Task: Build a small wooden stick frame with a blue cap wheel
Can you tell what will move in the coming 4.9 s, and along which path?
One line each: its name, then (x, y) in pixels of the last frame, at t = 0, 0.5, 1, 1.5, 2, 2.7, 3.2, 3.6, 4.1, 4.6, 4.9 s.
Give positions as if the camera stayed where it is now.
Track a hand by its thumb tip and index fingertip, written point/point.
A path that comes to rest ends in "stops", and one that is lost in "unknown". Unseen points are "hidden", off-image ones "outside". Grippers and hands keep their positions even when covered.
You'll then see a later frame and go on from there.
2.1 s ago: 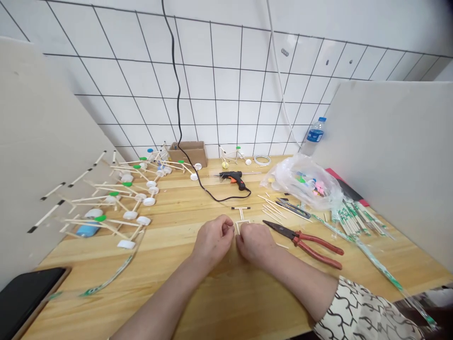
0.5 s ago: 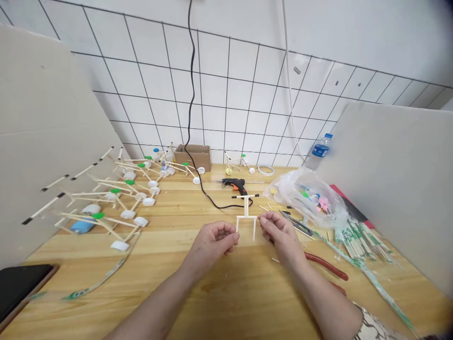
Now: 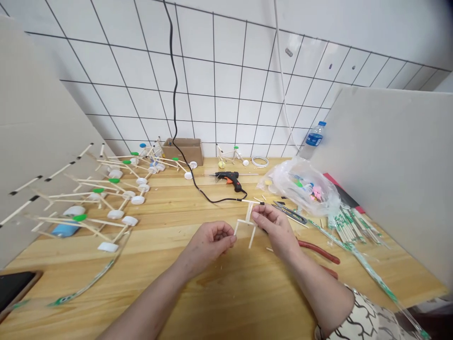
wooden stick fork frame with black-tipped handlebar: (247, 221) (248, 225) (247, 228) (247, 229) (240, 220) (232, 217) (237, 223) (238, 223) (240, 225) (235, 221) (236, 222)
left hand: (241, 238)/(235, 243) (240, 240)/(235, 245) (239, 243)/(234, 246) (239, 245)/(233, 247) (238, 236)/(231, 240) (241, 240)/(236, 244) (244, 245)/(238, 250) stops
right hand: (252, 214)/(252, 215) (256, 209)/(255, 207) (254, 211)/(253, 213) (253, 212)/(252, 215) (262, 201)/(255, 203) (253, 217)/(256, 227) (246, 221)/(243, 222) (248, 220)/(250, 227) (258, 212)/(261, 231) (256, 225)/(242, 210) (256, 227)/(243, 208)

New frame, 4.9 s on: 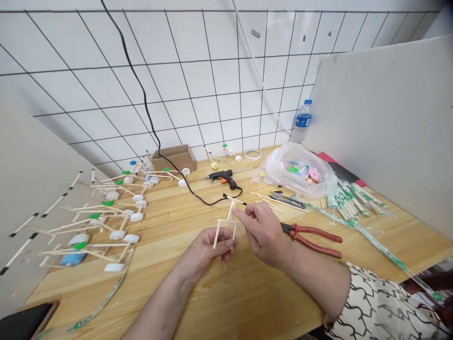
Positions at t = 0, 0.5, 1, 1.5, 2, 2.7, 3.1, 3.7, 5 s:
left hand: (238, 242)/(234, 250) (238, 242)/(234, 249) (237, 243)/(234, 249) (236, 242)/(233, 248) (237, 243)/(234, 247) (240, 245)/(236, 250) (232, 232)/(236, 235) (227, 226)/(224, 228) (228, 226)/(229, 236)
right hand: (248, 223)/(229, 207) (248, 226)/(231, 214) (249, 222)/(232, 212) (240, 224)/(242, 229) (235, 226)/(244, 233) (236, 228)/(235, 229) (239, 224)/(239, 227) (236, 231)/(238, 234) (235, 228)/(239, 234)

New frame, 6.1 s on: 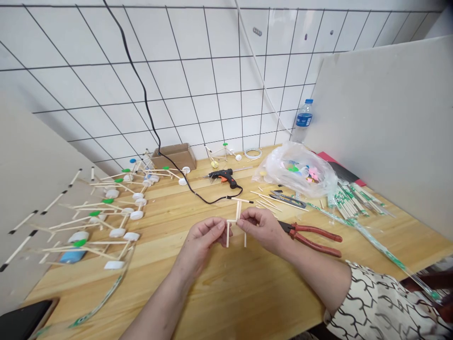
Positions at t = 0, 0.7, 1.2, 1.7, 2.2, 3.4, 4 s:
wooden stick fork frame with black-tipped handlebar: (236, 220) (236, 222) (234, 224) (235, 223) (231, 222) (233, 222) (227, 217)
left hand: (227, 224)/(230, 230) (230, 227)/(228, 232) (231, 227)/(230, 234) (232, 227)/(231, 233) (227, 223)/(227, 231) (227, 224)/(228, 234) (233, 233)/(232, 233)
right hand: (237, 222)/(241, 228) (235, 225)/(241, 230) (234, 228)/(237, 232) (234, 226)/(238, 231) (235, 218)/(236, 228) (236, 225)/(238, 231) (235, 222)/(235, 220)

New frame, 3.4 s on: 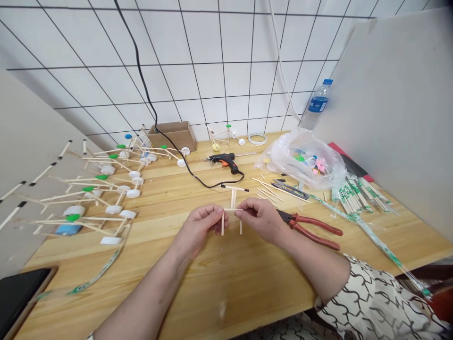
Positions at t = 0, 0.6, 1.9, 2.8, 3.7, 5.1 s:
wooden stick fork frame with black-tipped handlebar: (233, 209) (227, 204) (234, 203) (245, 193) (244, 196) (240, 199)
blue bottle cap wheel: hidden hidden (203, 217) (226, 215) stops
left hand: (227, 210)/(227, 220) (233, 220)/(231, 219) (208, 223)/(207, 219) (224, 219)/(226, 213) (222, 221)/(223, 202) (227, 219)/(227, 205)
right hand: (236, 212)/(237, 218) (235, 209)/(235, 207) (236, 208)/(240, 212) (246, 196)/(247, 204) (245, 203)/(245, 210) (239, 206)/(242, 213)

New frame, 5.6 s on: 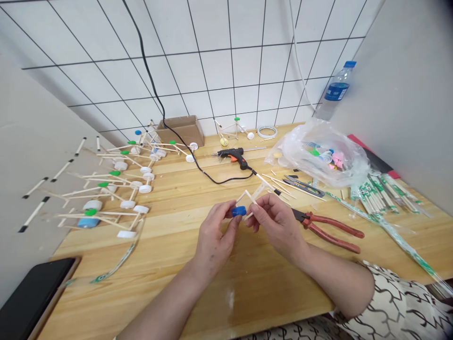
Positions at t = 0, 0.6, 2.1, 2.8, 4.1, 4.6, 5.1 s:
left hand: (238, 216)/(239, 204) (239, 216)/(237, 200) (238, 217)/(236, 203) (237, 216)/(235, 203) (237, 215)/(235, 205) (233, 213)/(236, 213) (234, 210)/(236, 214)
right hand: (251, 204)/(254, 211) (252, 203)/(253, 211) (248, 209)/(250, 208) (248, 210)/(249, 210) (243, 215)/(243, 215) (245, 213)/(249, 215) (247, 218)/(251, 217)

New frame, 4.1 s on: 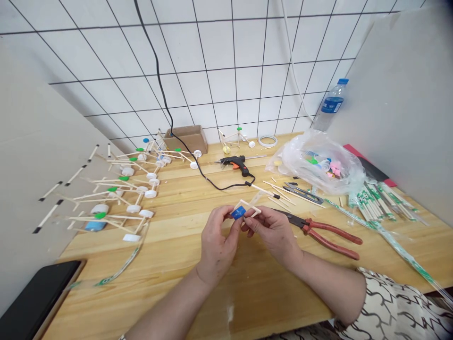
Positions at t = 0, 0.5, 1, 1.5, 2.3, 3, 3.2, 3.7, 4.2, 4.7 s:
wooden stick fork frame with black-tipped handlebar: (251, 205) (255, 202) (253, 203) (253, 202) (246, 199) stops
left hand: (239, 219)/(237, 210) (236, 217)/(238, 218) (236, 215)/(238, 218) (236, 215)/(237, 219) (237, 215)/(235, 222) (236, 217)/(235, 224) (236, 218)/(235, 224) (236, 217)/(236, 222) stops

